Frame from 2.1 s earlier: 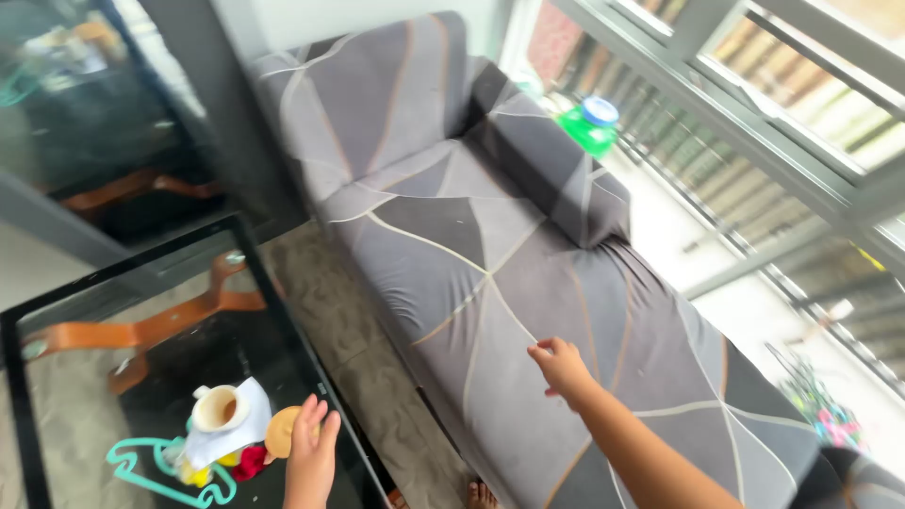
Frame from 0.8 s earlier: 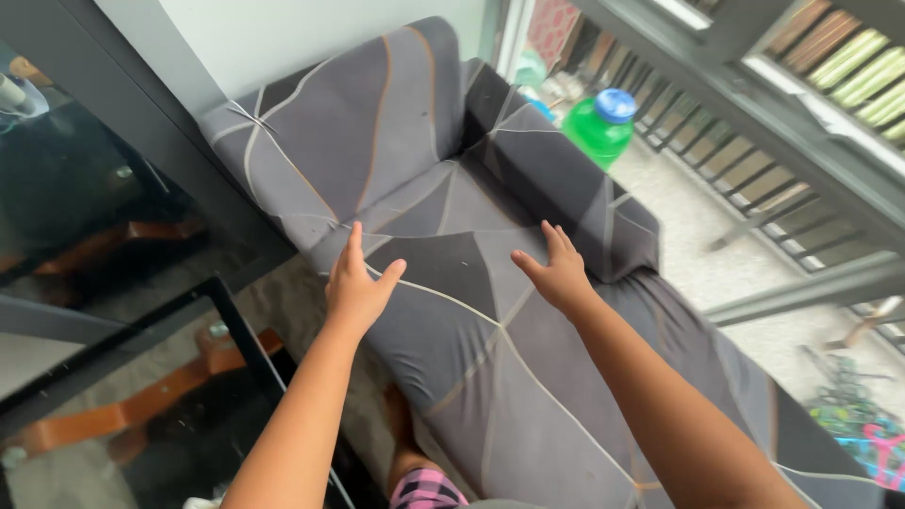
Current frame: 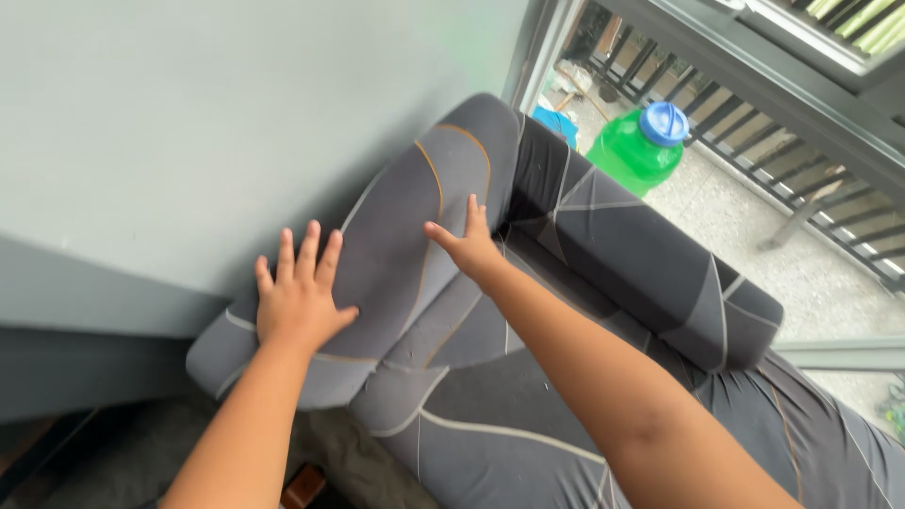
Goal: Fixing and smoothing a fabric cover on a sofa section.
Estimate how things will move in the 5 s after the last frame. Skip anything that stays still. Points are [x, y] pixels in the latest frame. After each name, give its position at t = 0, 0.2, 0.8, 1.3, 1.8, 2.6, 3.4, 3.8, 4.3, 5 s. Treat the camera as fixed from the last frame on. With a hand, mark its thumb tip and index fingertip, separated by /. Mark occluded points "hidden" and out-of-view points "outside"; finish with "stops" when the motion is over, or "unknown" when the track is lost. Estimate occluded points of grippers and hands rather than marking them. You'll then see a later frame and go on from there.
grey sofa section with geometric cover: [580, 403] [558, 396] [571, 386] [555, 380] [566, 380] [565, 375] [583, 369] [580, 386] stops
left hand: [355, 311]/[334, 227] [359, 313]/[343, 235] [353, 305]/[337, 229] [362, 267]/[362, 200] [366, 265]/[358, 199] [411, 214]/[415, 134] [417, 216]/[425, 140] [418, 218]/[440, 144] [446, 212]/[472, 145] [485, 275]/[526, 242]
right hand: [426, 230]/[473, 194] [410, 191]/[485, 192] [404, 185]/[484, 179] [416, 161]/[489, 157] [417, 164]/[491, 162] [403, 167]/[479, 176] [417, 166]/[465, 190] [444, 262]/[461, 267] [485, 320]/[492, 318] [558, 413]/[569, 414]

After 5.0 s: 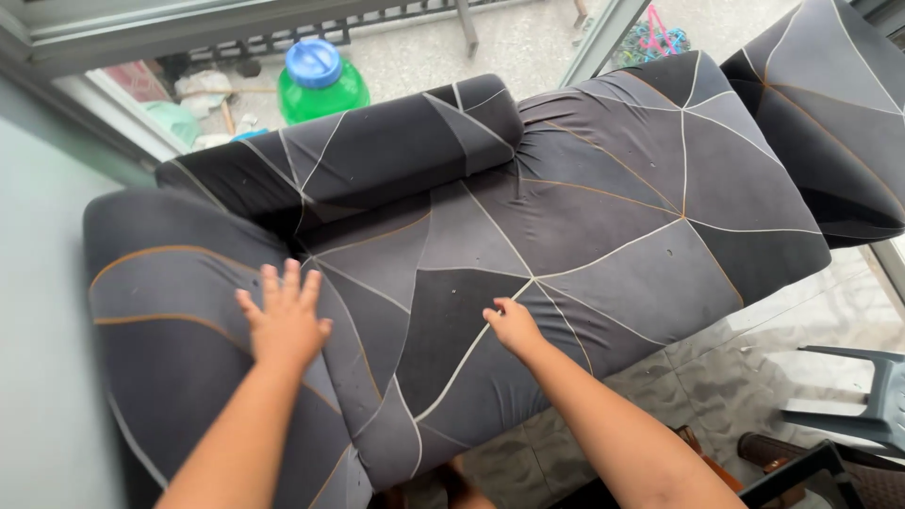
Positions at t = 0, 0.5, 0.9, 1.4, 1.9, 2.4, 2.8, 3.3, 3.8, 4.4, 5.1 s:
grey sofa section with geometric cover: [488, 254] [488, 254] [488, 254] [488, 254] [488, 254] [446, 262] [443, 262] [440, 265] [443, 264] [437, 264] [440, 231]
left hand: [323, 321]/[312, 267] [209, 268]/[140, 202] [169, 310]/[57, 271] [160, 309]/[82, 271] [185, 285]/[104, 214] [174, 239]/[118, 205] [166, 228]/[103, 198] [167, 228]/[109, 205] [160, 223]/[111, 203] [147, 239]/[114, 231] unknown
right hand: [485, 309]/[493, 297] [387, 278]/[395, 252] [196, 421]/[206, 357] [211, 456]/[224, 404] [357, 216]/[362, 194] [412, 102]/[427, 99] [429, 106]/[438, 115] [431, 110]/[439, 118] [424, 109]/[435, 116] [426, 118]/[438, 127] [424, 114]/[433, 122]

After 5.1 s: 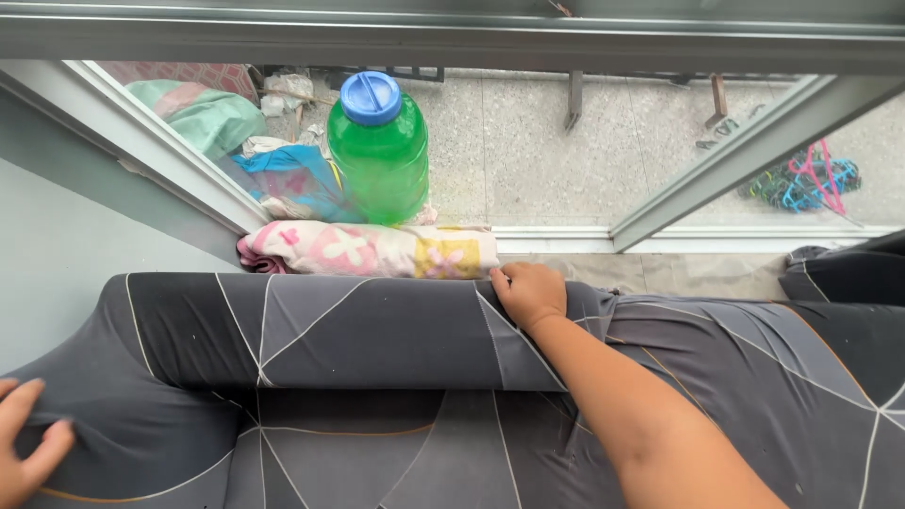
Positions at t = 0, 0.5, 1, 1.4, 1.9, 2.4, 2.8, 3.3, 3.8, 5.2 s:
grey sofa section with geometric cover: [460, 438] [388, 263] stops
pink and white floral blanket: [371, 250] [371, 250] [371, 250] [371, 250] [371, 250] [371, 250] [371, 250] [378, 257] [377, 244] [408, 247]
right hand: [492, 273]/[502, 281] [494, 265]/[495, 260] [509, 259]/[510, 254] [511, 274]/[511, 274] [452, 260]/[449, 218] [479, 268]/[504, 246] [506, 263]/[537, 250] [470, 251]/[480, 258] [446, 254]/[441, 254] [490, 255]/[485, 253]

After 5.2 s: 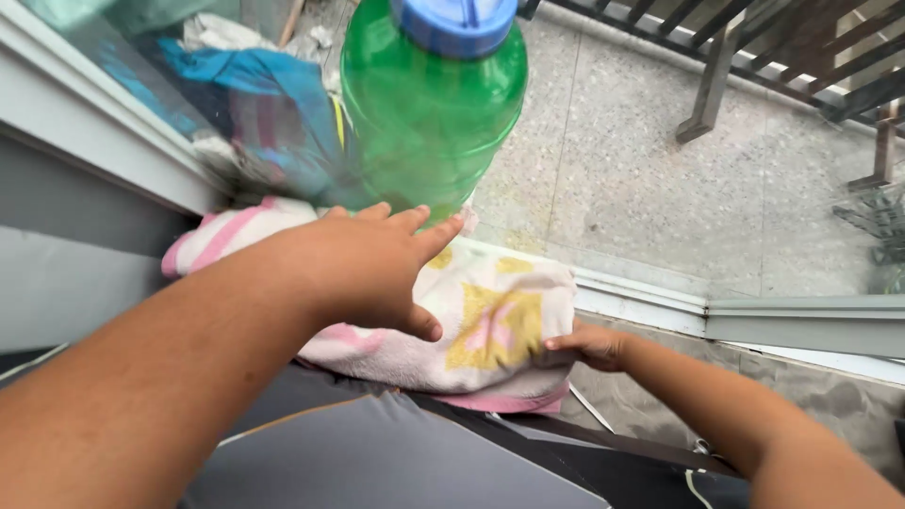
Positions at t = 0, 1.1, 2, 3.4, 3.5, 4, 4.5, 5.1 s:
pink and white floral blanket: [424, 311] [544, 338] [556, 335] [563, 324] [567, 321] [554, 339] [539, 355] [531, 354]
left hand: [431, 347]/[460, 223] [439, 340]/[467, 230] [448, 341]/[468, 232] [438, 346]/[461, 243] [442, 345]/[459, 242] [450, 333]/[465, 230] [450, 323]/[465, 235] [444, 309]/[459, 227]
right hand: [549, 348]/[532, 322] [635, 364]/[638, 337] [511, 327]/[505, 313] [437, 390]/[425, 367] [442, 395]/[431, 370] [470, 396]/[467, 396] [452, 287]/[451, 269] [490, 298]/[498, 260]

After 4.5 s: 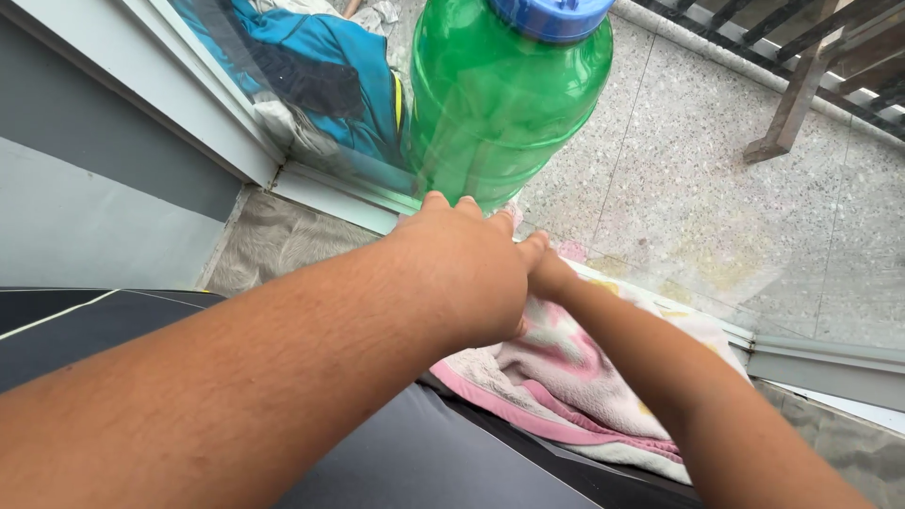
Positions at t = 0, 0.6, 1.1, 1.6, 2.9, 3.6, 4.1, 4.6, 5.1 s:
pink and white floral blanket: [580, 365] [577, 365] [573, 348] [565, 356] [551, 313] [551, 313] [551, 313] hidden hidden
left hand: [515, 330]/[539, 236] [510, 314]/[533, 226] [510, 319]/[530, 232] [507, 315]/[537, 231] outside/[703, 400] outside outside outside unknown
right hand: [495, 279]/[494, 260] [536, 298]/[550, 260] [500, 350]/[494, 299] [528, 296]/[523, 267] outside outside outside outside unknown

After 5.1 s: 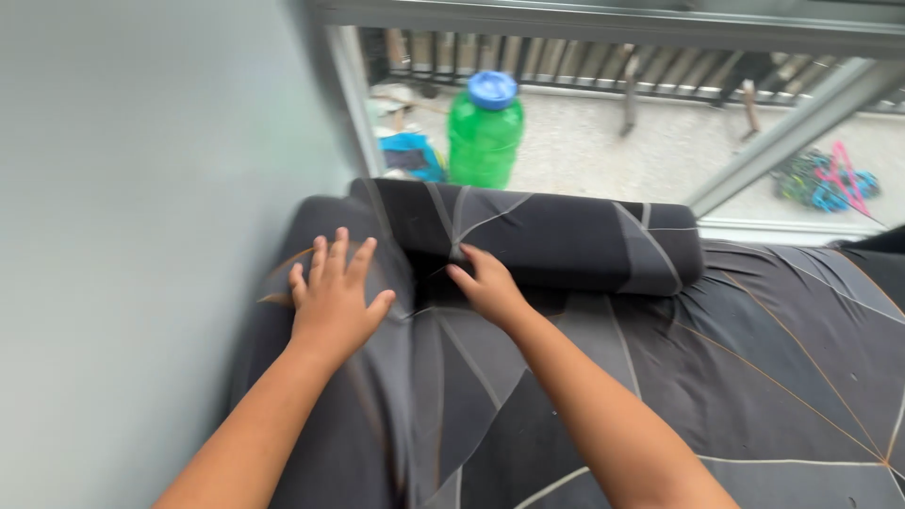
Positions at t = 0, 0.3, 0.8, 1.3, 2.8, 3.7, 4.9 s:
grey sofa section with geometric cover: [587, 389] [582, 389] [567, 396] [572, 389] [570, 396] [573, 384] [574, 342]
left hand: [392, 294]/[372, 239] [323, 331]/[261, 295] [310, 338]/[251, 297] [281, 313]/[247, 328] [309, 341]/[237, 290] [305, 352]/[237, 293] [310, 381]/[263, 318]
right hand: [454, 272]/[465, 245] [309, 240]/[337, 213] [290, 246]/[326, 229] [314, 206]/[335, 228] [319, 209]/[338, 211] [351, 202]/[330, 212] [254, 265]/[291, 209]

